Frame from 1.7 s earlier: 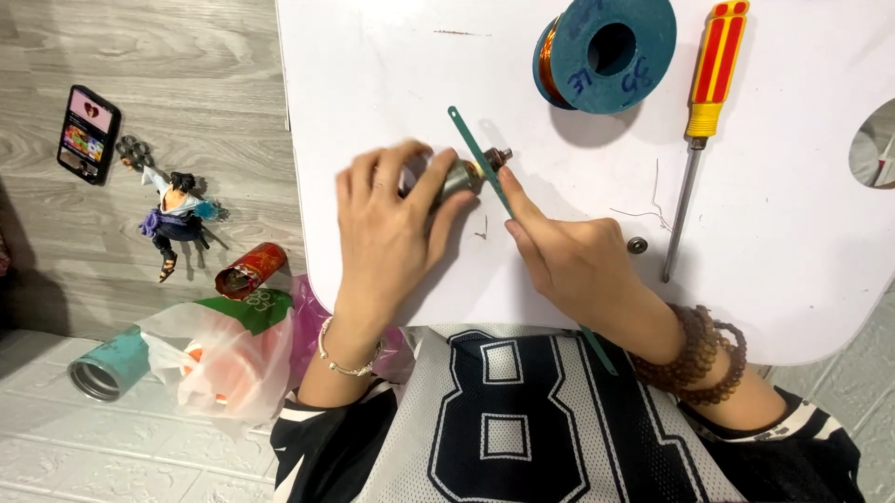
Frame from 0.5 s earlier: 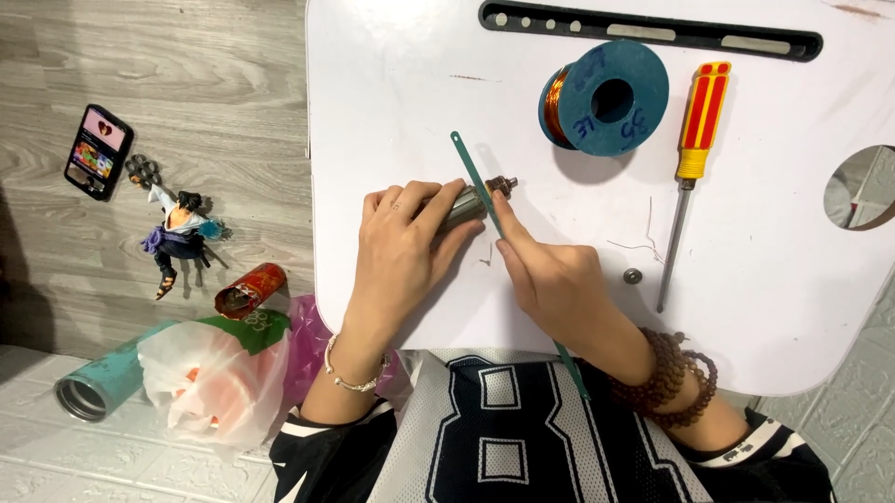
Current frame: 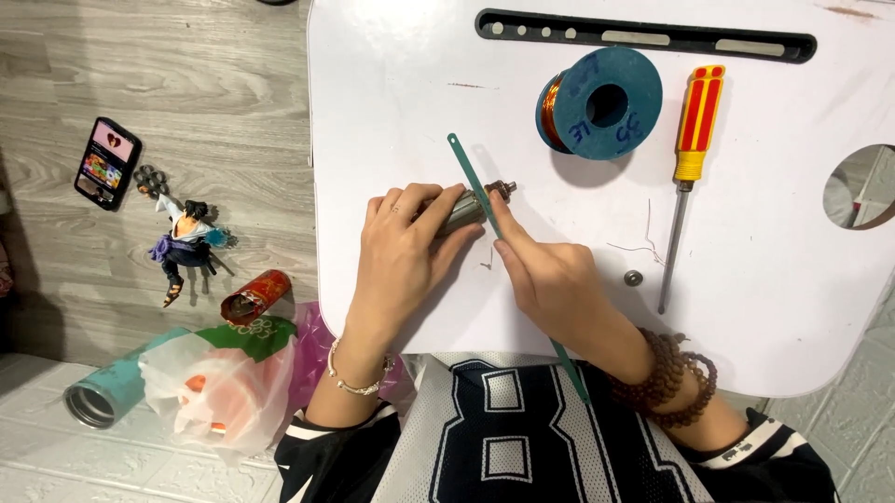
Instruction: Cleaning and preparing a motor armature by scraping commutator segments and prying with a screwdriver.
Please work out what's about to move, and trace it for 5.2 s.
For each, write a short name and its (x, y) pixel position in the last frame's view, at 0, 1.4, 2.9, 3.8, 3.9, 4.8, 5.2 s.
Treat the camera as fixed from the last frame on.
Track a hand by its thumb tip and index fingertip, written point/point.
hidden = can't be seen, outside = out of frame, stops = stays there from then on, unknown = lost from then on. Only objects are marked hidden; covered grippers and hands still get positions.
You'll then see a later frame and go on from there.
metal motor armature: (464, 207) (515, 310) (475, 242) stops
green hacksaw blade: (515, 260) (639, 322) (516, 285) (510, 282) (507, 273) (512, 281) (511, 280)
left hand: (480, 224)/(462, 188) (534, 325)/(517, 282) (486, 256)/(473, 220) (487, 253)/(473, 222) stops
right hand: (506, 240)/(486, 194) (631, 335)/(642, 278) (511, 285)/(494, 237) (515, 280)/(496, 240) (512, 274)/(493, 231) (521, 285)/(501, 242) (517, 282)/(502, 240)

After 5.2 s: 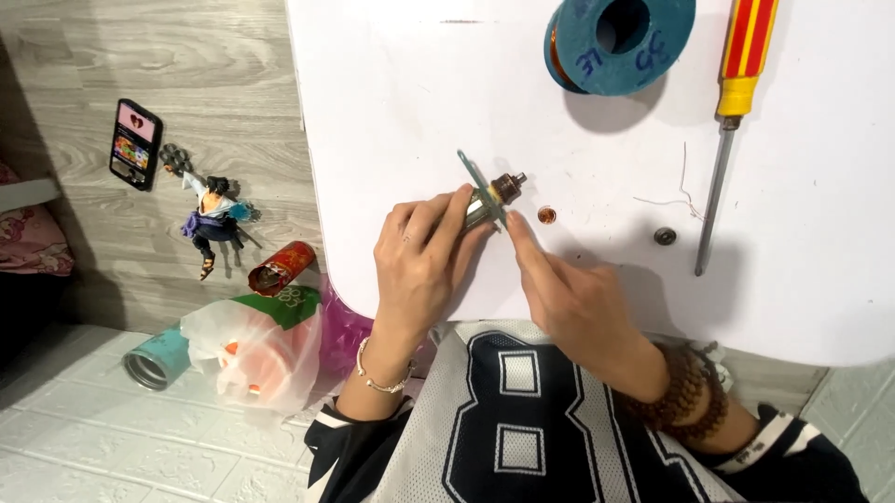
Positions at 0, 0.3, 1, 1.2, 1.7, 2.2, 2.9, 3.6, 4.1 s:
green hacksaw blade: (519, 251) (513, 244) (513, 247) (512, 238) (514, 248) (509, 237) (506, 234) (514, 243) (547, 244)
right hand: (527, 253)/(505, 209) (525, 244)/(499, 201) (525, 248)/(497, 203) (525, 242)/(497, 198) (520, 246)/(497, 201) (517, 238)/(494, 197) (514, 237)/(491, 193) (519, 242)/(498, 197) (553, 247)/(537, 203)

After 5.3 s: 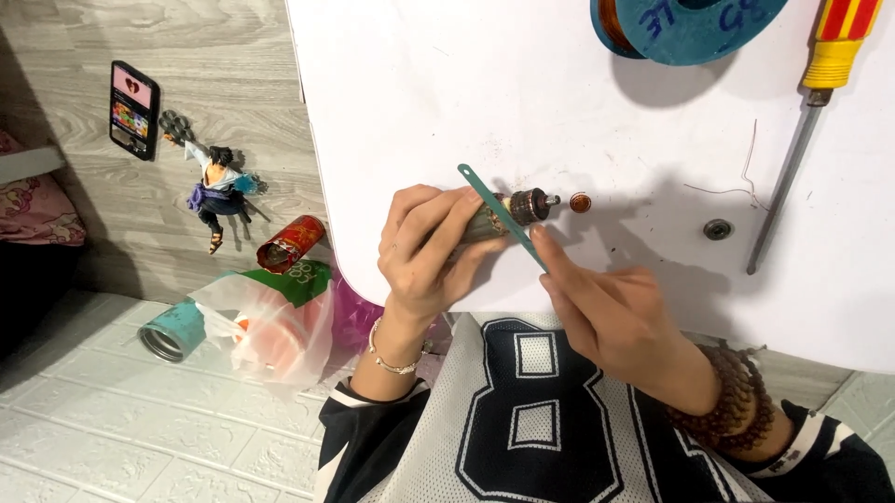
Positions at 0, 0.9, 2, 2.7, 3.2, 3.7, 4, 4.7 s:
metal motor armature: (487, 219) (495, 189) (497, 188) (500, 186) (494, 183) (495, 183) (500, 182) (503, 183)
green hacksaw blade: (545, 268) (539, 230) (535, 219) (536, 219) (533, 220) (532, 218) (537, 211) (541, 217)
left hand: (510, 234)/(481, 195) (512, 200)/(489, 166) (511, 200)/(491, 163) stops
right hand: (556, 270)/(527, 227) (552, 235)/(523, 193) (560, 235)/(524, 190) (555, 235)/(527, 189) (550, 226)/(524, 183) (556, 221)/(526, 178) (554, 218)/(528, 175) (555, 228)/(529, 184)

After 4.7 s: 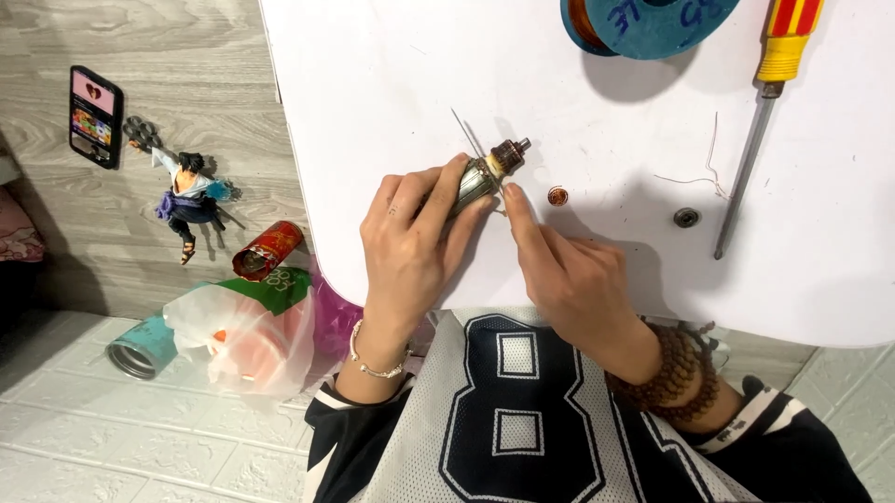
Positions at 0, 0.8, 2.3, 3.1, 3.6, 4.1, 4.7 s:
green hacksaw blade: (513, 212) (510, 215) (507, 213) (508, 210) (507, 211) (521, 232) (514, 223)

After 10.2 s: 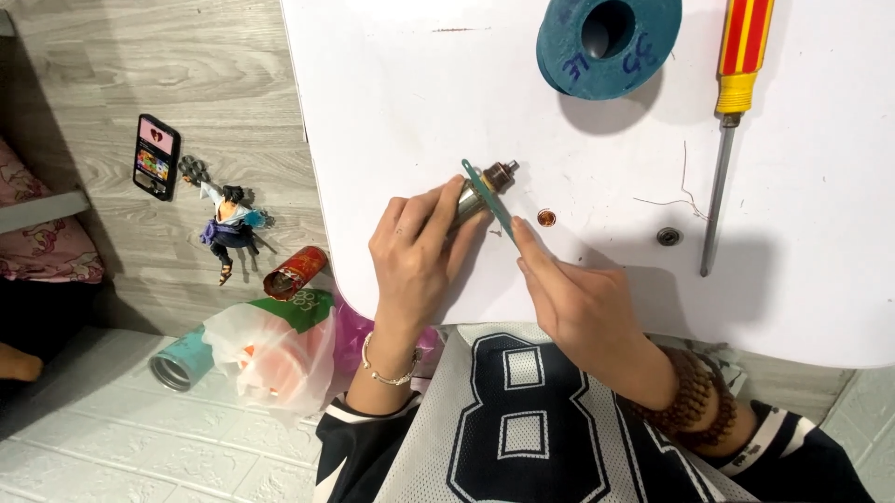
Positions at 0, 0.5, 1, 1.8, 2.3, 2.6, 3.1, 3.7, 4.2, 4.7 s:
metal motor armature: (470, 198) (472, 207) (479, 245) hidden hidden hidden hidden hidden hidden hidden
green hacksaw blade: (529, 264) (526, 263) (634, 308) outside hidden hidden hidden hidden hidden hidden
left hand: (484, 209)/(462, 181) (489, 217)/(463, 185) (504, 256)/(464, 219) unknown
right hand: (532, 257)/(511, 218) (527, 254)/(503, 215) (616, 314)/(629, 266) unknown

